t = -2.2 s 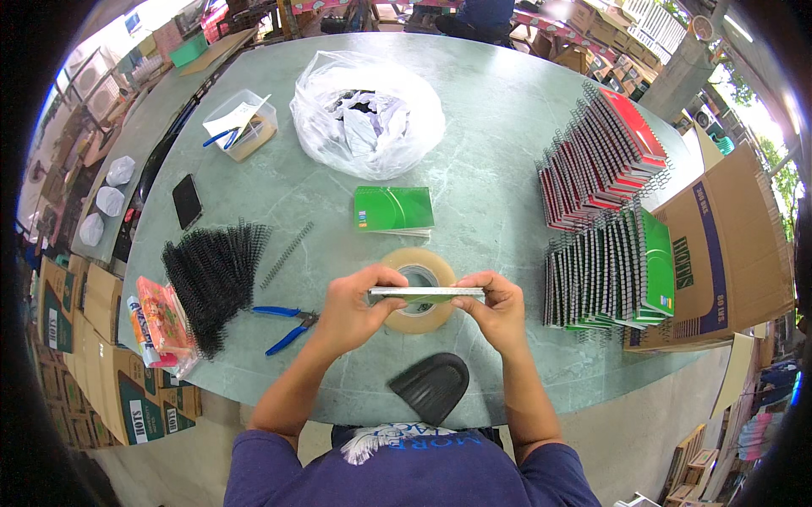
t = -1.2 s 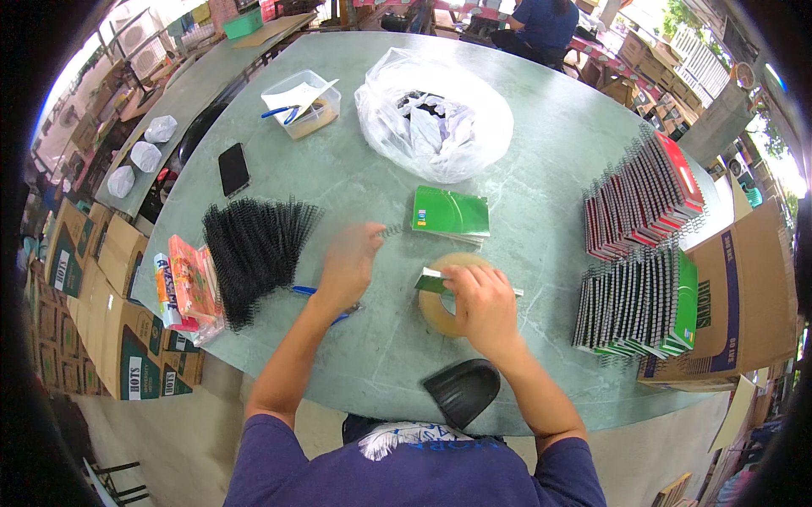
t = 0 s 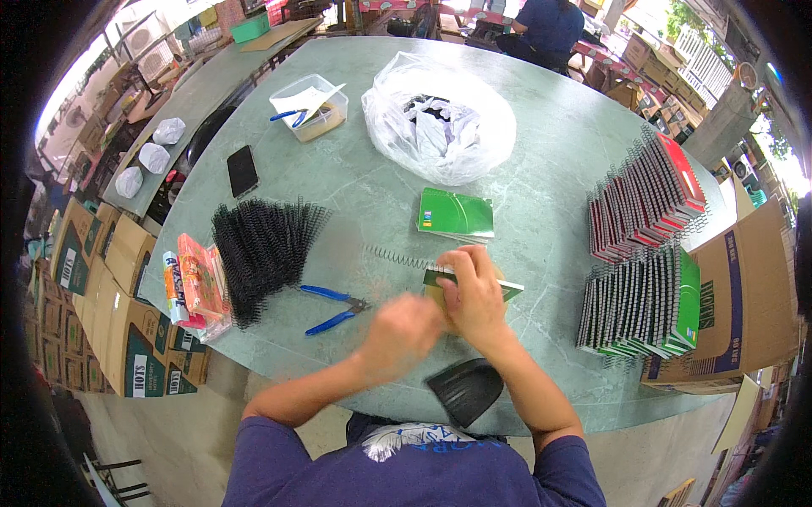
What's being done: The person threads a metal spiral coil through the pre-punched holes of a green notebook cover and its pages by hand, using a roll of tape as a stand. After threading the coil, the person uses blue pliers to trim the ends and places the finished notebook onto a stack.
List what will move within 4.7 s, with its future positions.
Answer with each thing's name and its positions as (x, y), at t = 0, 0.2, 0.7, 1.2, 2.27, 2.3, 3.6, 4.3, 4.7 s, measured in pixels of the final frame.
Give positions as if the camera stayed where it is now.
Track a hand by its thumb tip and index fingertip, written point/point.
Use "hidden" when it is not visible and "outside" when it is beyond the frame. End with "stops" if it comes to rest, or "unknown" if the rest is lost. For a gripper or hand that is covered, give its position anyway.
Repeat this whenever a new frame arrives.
green notebook: (472, 285) (467, 277) (474, 285) (476, 287) (469, 290) (479, 300) stops
black spiral coil: (412, 261) (412, 262) hidden hidden (481, 277) (481, 281) (457, 295) (478, 290) (480, 292)
black rubber pad: (466, 390) (477, 395) (445, 290) (448, 278) (476, 328) (481, 325) (461, 380) stops
left hand: (443, 334)/(431, 317) (467, 379)/(484, 351) (419, 276)/(426, 257) (417, 258)/(411, 231) (469, 313)/(487, 295) (472, 307)/(489, 288) (481, 310)/(483, 300) (476, 307)/(478, 287) (488, 303)/(488, 289)
right hand: (444, 278)/(446, 267) (484, 284)/(483, 272) (491, 296)/(488, 280) (489, 294)/(488, 279) (481, 315)/(479, 292) (481, 315)/(479, 292) (498, 314)/(495, 300) (497, 310)/(491, 295) (502, 312)/(506, 289)

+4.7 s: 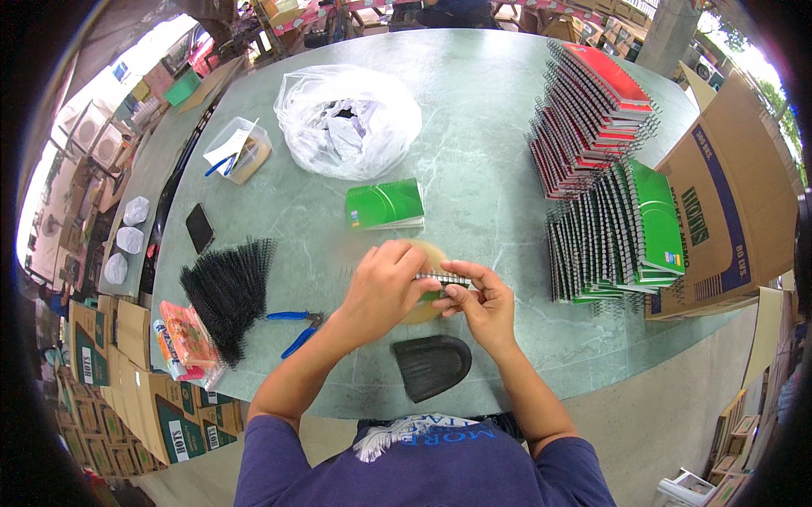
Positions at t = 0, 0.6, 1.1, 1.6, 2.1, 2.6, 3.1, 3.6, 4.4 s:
green notebook: (429, 285) (409, 278) (409, 281) (398, 290) (446, 273) (669, 221) (665, 214) stops
green notebook: (384, 203) (384, 203) (384, 203) (384, 203) (384, 203) (384, 203) (390, 200) (424, 251) (399, 266)
black spiral coil: (409, 276) (402, 270) (403, 272) (393, 282) (446, 266) (569, 249) (697, 229) hidden hidden
left hand: (428, 284)/(424, 270) (451, 293)/(458, 272) (451, 297)/(452, 276) (437, 305)/(440, 291) (410, 287)/(413, 255) (670, 271)/(685, 227) (373, 219)/(374, 205) (358, 267)/(358, 252) (302, 252)/(294, 246)
right hand: (449, 289)/(447, 264) (451, 287)/(450, 280) (453, 289)/(450, 284) (446, 299)/(441, 294) (504, 284)/(502, 276) (728, 271)/(722, 240) (699, 298)/(706, 267) (435, 253)/(436, 239) (381, 268)/(387, 255)

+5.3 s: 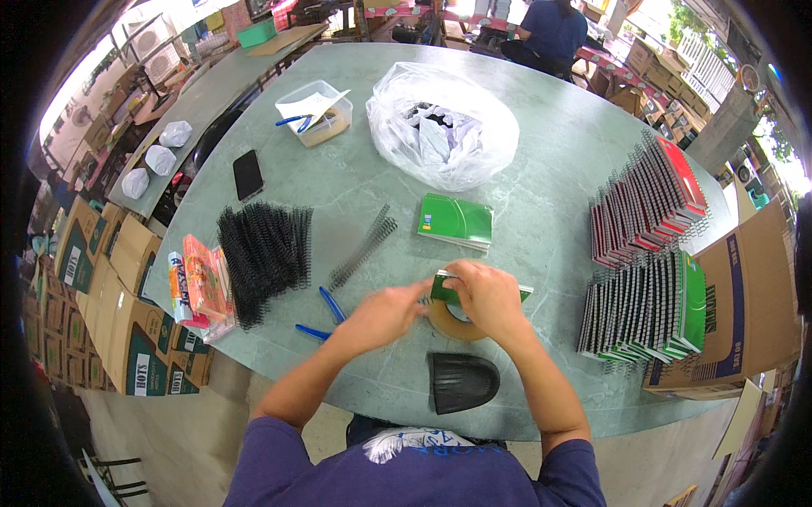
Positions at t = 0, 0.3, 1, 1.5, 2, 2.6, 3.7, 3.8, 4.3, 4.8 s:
green notebook: (477, 290) (478, 290) (481, 292) (478, 294) (477, 292) (460, 296) (481, 298) (490, 298) (485, 297) (482, 296)
black spiral coil: hidden (405, 287) (406, 291) (395, 281) (415, 273) (409, 276) (426, 285) stops
black rubber pad: (462, 382) (462, 382) (462, 382) (462, 382) (462, 382) (464, 389) (495, 377) (490, 381) stops
left hand: (419, 312)/(423, 284) (429, 289)/(423, 280) (433, 293)/(426, 286) (428, 292)/(422, 277) (425, 283)/(417, 268) (467, 386)/(472, 360) (469, 343)/(473, 325) (466, 309)/(469, 291) (466, 293)/(455, 284) (475, 379)/(478, 352)
right hand: (446, 284)/(451, 276) (449, 286)/(452, 278) (455, 291)/(450, 282) (459, 298)/(450, 282) (445, 282)/(447, 269) (464, 289)/(467, 277) (491, 302)/(487, 288) stops

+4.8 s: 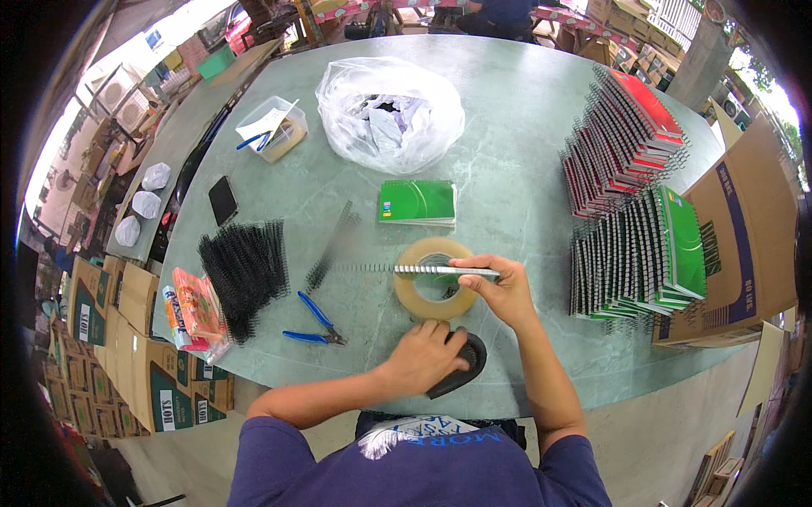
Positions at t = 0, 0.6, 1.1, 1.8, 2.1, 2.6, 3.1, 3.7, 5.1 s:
green notebook: (445, 273) (455, 272) (453, 270) (454, 269) (446, 267) (457, 274) (457, 272) (442, 270) (686, 239)
black spiral coil: (391, 267) (408, 264) (424, 261) (427, 261) (436, 258) (444, 263) (448, 264) (445, 263) hidden
black rubber pad: (454, 363) (417, 271) (431, 296) (455, 294) (455, 355) (460, 376) stops
left hand: (462, 359)/(459, 330) (415, 283)/(421, 258) (418, 283)/(425, 260) (445, 275)/(457, 253) (466, 329)/(474, 312) (456, 275)/(449, 255) (472, 281)/(473, 260) (487, 290)/(493, 279) (387, 229)/(390, 217)
right hand: (461, 278)/(455, 266) (461, 274)/(456, 266) (459, 279)/(457, 264) (472, 284)/(464, 250) (471, 282)/(465, 249) (478, 273)/(472, 261) (484, 283)/(485, 274) (487, 287)/(485, 282) (593, 290)/(598, 277)

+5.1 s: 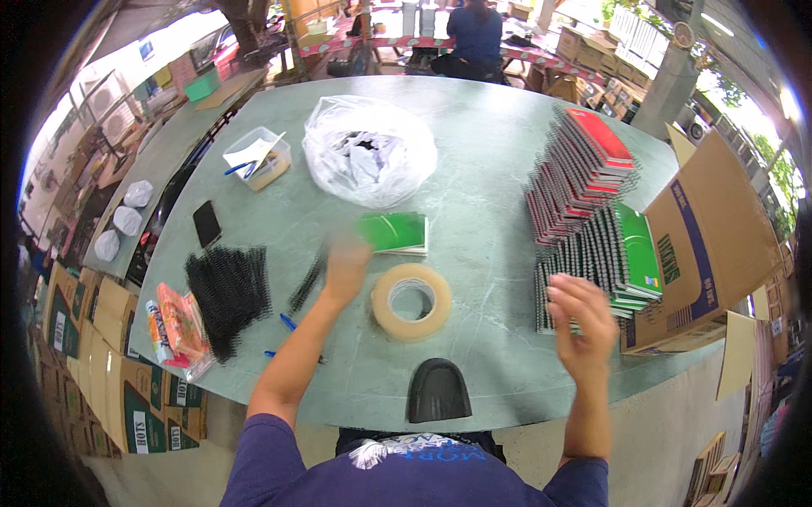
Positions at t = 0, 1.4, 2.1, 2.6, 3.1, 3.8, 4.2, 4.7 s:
green notebook: (391, 231) (417, 287) (414, 287) (410, 290) (427, 296) (428, 298) (436, 298) (435, 297)
black spiral coil: hidden (343, 294) (342, 287) (345, 284) (390, 291) (391, 288) (388, 284) (407, 288)
black rubber pad: (438, 392) (438, 392) (438, 392) (438, 392) (376, 321) (394, 308) (416, 309) (436, 322)
left hand: (364, 259)/(366, 248) (357, 294)/(356, 286) (362, 294)/(356, 290) (365, 298)/(358, 292) (365, 302)/(352, 277) (384, 299)/(388, 279) (396, 294)/(397, 275) (428, 298)/(437, 281)
right hand: (555, 300)/(558, 287) (388, 289)/(393, 285) (389, 291)/(388, 283) (382, 285)/(383, 272) (436, 299)/(436, 289) (434, 305)/(429, 292) (437, 311)/(432, 294) (441, 311)/(433, 294)

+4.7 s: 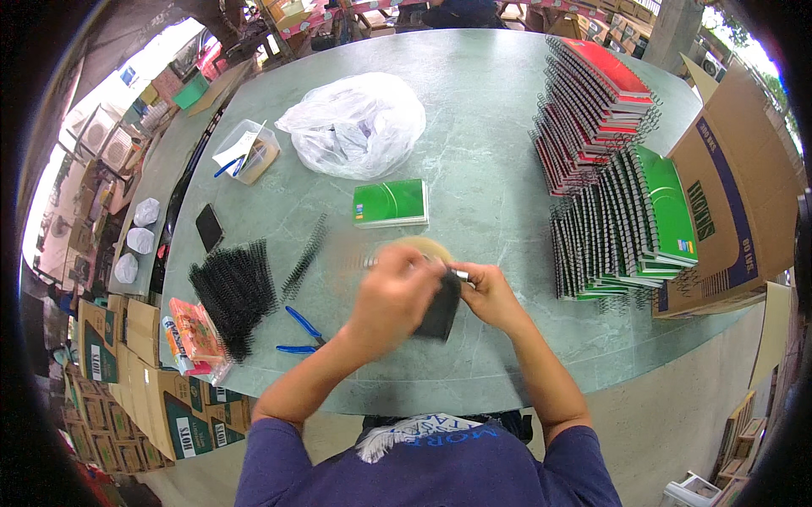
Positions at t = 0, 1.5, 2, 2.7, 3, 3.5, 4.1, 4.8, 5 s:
green notebook: (438, 271) (450, 267) (698, 170) (646, 196) stops
green notebook: (390, 202) (390, 202) (390, 202) (390, 202) (391, 202) (396, 246) (427, 273) (426, 265) (426, 265)
black spiral coil: (403, 266) (450, 260) (731, 183) hidden hidden hidden hidden hidden hidden
black spiral coil: hidden hidden hidden hidden hidden hidden (305, 262) (339, 270) (344, 277)
black rubber pad: (434, 304) (437, 360) stops
left hand: (424, 278)/(429, 259) (427, 273)/(432, 256) (436, 302)/(440, 280) (383, 297)/(386, 288) (329, 304)/(329, 296) (374, 260)/(376, 245) (312, 272)/(302, 267) (346, 271)/(354, 267) (364, 277)/(366, 272)
right hand: (449, 284)/(438, 267) (471, 271)/(473, 256) (703, 188)/(702, 150) (629, 185)/(620, 140) (380, 223)/(377, 211) (427, 251)/(431, 220) (413, 272)/(410, 263) (402, 264)/(394, 258) (401, 265)/(395, 259)

